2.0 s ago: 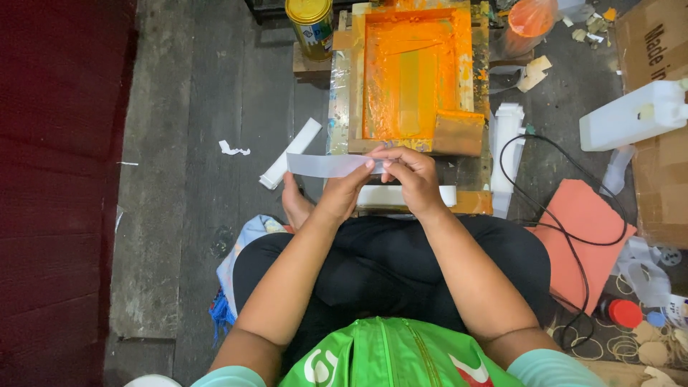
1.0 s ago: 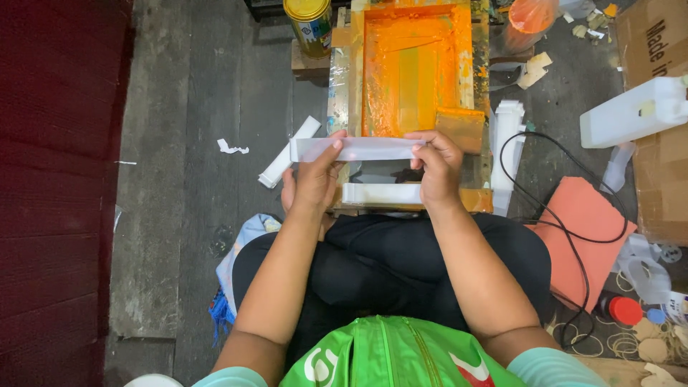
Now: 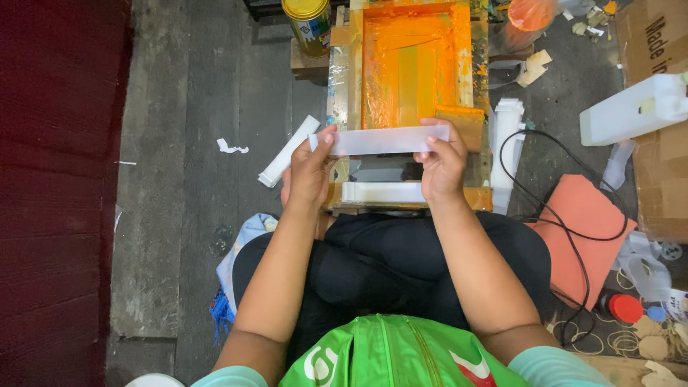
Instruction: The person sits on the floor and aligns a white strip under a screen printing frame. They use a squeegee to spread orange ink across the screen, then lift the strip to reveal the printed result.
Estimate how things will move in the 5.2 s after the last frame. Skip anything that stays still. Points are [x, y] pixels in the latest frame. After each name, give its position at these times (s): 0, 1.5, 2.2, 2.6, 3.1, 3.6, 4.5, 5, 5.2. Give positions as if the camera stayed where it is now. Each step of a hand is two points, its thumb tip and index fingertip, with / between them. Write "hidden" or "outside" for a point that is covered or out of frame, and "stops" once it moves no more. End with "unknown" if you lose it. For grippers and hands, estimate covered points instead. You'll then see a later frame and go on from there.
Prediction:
translucent white strip: [380, 141] [395, 146] [407, 125] [398, 130] [393, 135] [395, 170] [386, 153] [392, 134] [393, 131]
wooden screen printing frame: [411, 71] [411, 71] [411, 71] [411, 71] [411, 71] [414, 77] [420, 50] [423, 45] [418, 42]
wooden squeegee: [461, 127] [461, 127] [461, 127] [461, 127] [461, 127] [465, 132] [492, 77] [495, 63] [496, 58]
left hand: [332, 137]/[332, 125] [352, 145]/[344, 138] [373, 164]/[369, 151] [386, 182]/[384, 163] [385, 181]/[386, 167] [375, 194]/[380, 179] [373, 168]/[377, 149] [389, 160]/[384, 143] [410, 184]/[400, 162]
right hand: [429, 138]/[424, 118] [384, 162]/[390, 165] [402, 144]/[407, 150] [403, 143]/[408, 147] [405, 138]/[401, 137] [426, 156]/[431, 115] [430, 94]/[438, 83] [433, 91]/[436, 83] [430, 91]/[433, 84]

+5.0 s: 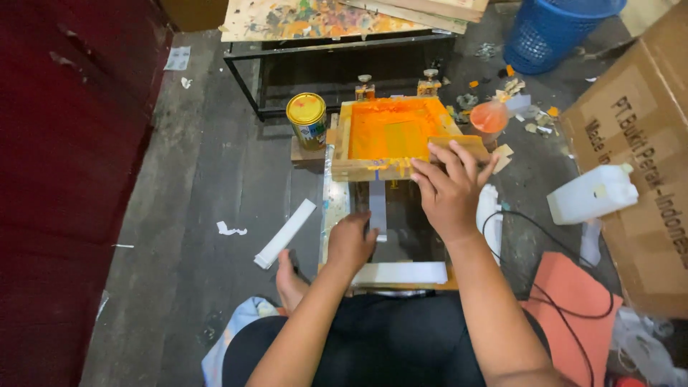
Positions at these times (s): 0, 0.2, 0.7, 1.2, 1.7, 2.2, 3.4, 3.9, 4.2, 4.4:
translucent white strip: [377, 206] [380, 196] [390, 197] stops
left hand: [376, 231]/[370, 215] [397, 253]/[386, 232] [411, 263]/[397, 238] [407, 261]/[392, 238] [407, 261]/[392, 236] [408, 264]/[392, 236] [412, 266]/[396, 238] [411, 265]/[396, 243] stops

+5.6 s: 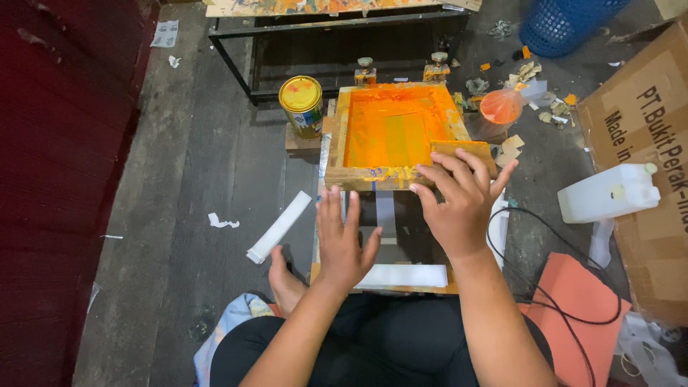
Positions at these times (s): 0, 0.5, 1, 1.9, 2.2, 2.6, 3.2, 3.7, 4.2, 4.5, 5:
wooden screen printing frame: [398, 133] [398, 134] [398, 135] [398, 138] [398, 141] [397, 145] [398, 155] stops
wooden squeegee: [462, 157] [462, 157] [461, 160] [457, 166] [455, 172] [451, 180] [442, 199] [440, 202] [439, 201] [437, 208] [432, 208]
left hand: [379, 228]/[356, 193] [375, 223]/[348, 187] [372, 221]/[346, 186] [370, 220]/[345, 184] [368, 219]/[344, 184] [361, 215]/[348, 183] [361, 228]/[361, 205] [371, 234]/[354, 197] [370, 214]/[348, 185] [368, 212]/[348, 190] [365, 228]/[351, 205]
right hand: [414, 178]/[419, 167] [414, 180]/[421, 167] [413, 183]/[422, 167] [414, 191]/[432, 161] [411, 196]/[435, 160] [410, 210]/[433, 166] [411, 231]/[422, 184] [412, 234]/[417, 195] [410, 229]/[418, 193] [405, 226]/[414, 191] [416, 219]/[414, 192]

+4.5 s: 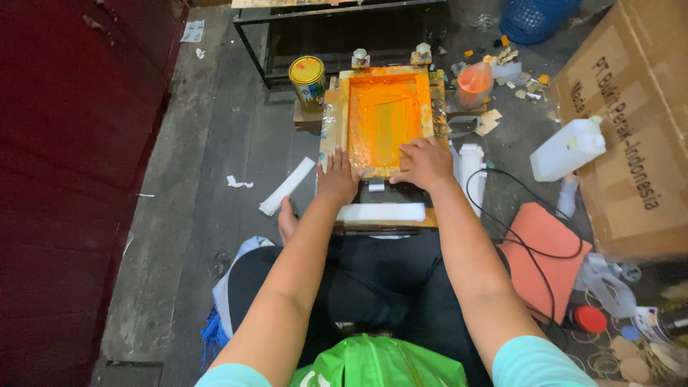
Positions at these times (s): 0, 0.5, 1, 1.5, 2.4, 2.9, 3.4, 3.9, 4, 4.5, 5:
wooden squeegee: [421, 161] [419, 165] [415, 169] [414, 151] [390, 131] [388, 158] [391, 124] [392, 138] [393, 144] [391, 154] [393, 130]
left hand: [361, 169]/[345, 152] [359, 184]/[347, 166] [360, 178]/[344, 164] [354, 157]/[343, 142] [358, 146]/[344, 134] [357, 179]/[340, 163] [355, 148]/[339, 137] [355, 154]/[341, 142] [356, 165]/[342, 151] [355, 178]/[339, 165] [354, 156]/[339, 145]
right hand: [394, 177]/[402, 147] [405, 176]/[403, 151] [411, 178]/[403, 163] [411, 154]/[406, 153] [391, 142]/[382, 125] [397, 159]/[381, 152] [395, 131]/[383, 123] [396, 144]/[385, 134] [398, 151]/[386, 140] [398, 160]/[385, 153] [402, 138]/[386, 126]

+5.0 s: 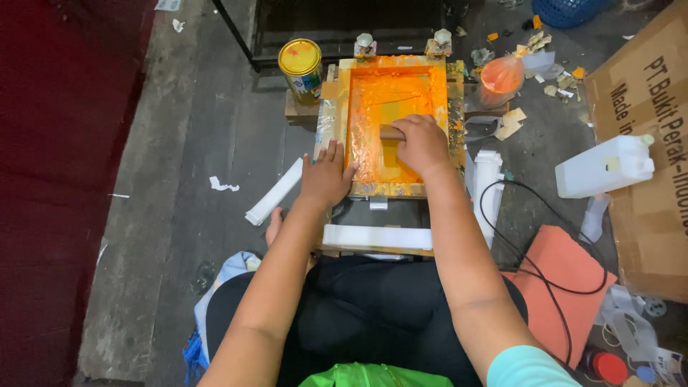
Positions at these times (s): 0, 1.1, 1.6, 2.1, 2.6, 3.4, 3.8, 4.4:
wooden squeegee: [401, 133] [400, 139] [393, 135] [397, 158] [404, 126] [403, 159] [402, 145] [401, 135]
left hand: [355, 163]/[339, 147] [354, 182]/[339, 163] [355, 157]/[339, 140] [356, 189]/[342, 167] [355, 173]/[339, 154] [359, 185]/[342, 164] [358, 188]/[340, 168] [359, 150]/[342, 134]
right hand: [411, 143]/[393, 127] [407, 144]/[398, 143] [402, 142]/[387, 128] [408, 163]/[395, 157] [411, 132]/[402, 127] [410, 167]/[397, 155] [410, 151]/[414, 157] [407, 143]/[394, 130]

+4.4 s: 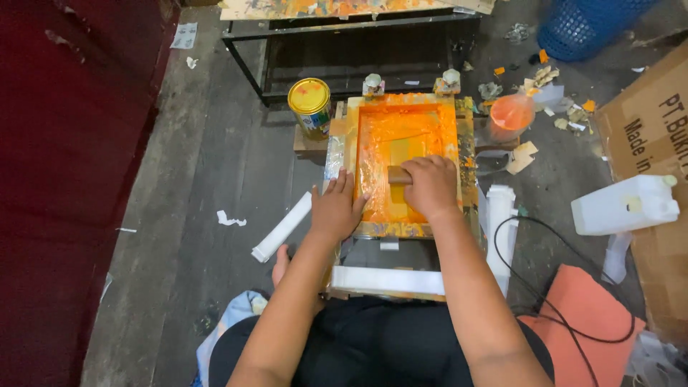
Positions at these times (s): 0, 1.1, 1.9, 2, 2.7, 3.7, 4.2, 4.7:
wooden squeegee: [410, 175] [414, 181] [413, 190] [414, 200] [414, 181] [411, 199] [411, 189] [420, 213]
left hand: [366, 193]/[350, 175] [365, 210]/[350, 190] [368, 220]/[353, 195] [367, 230]/[352, 205] [363, 215]/[352, 196] [371, 233]/[361, 210] [374, 222]/[362, 195] [373, 242]/[358, 217]
right hand: [415, 183]/[402, 169] [419, 188]/[415, 192] [417, 198]/[411, 196] [418, 204]/[419, 210] [419, 189]/[411, 188] [416, 207]/[404, 195] [415, 200]/[405, 182] [421, 221]/[414, 211]

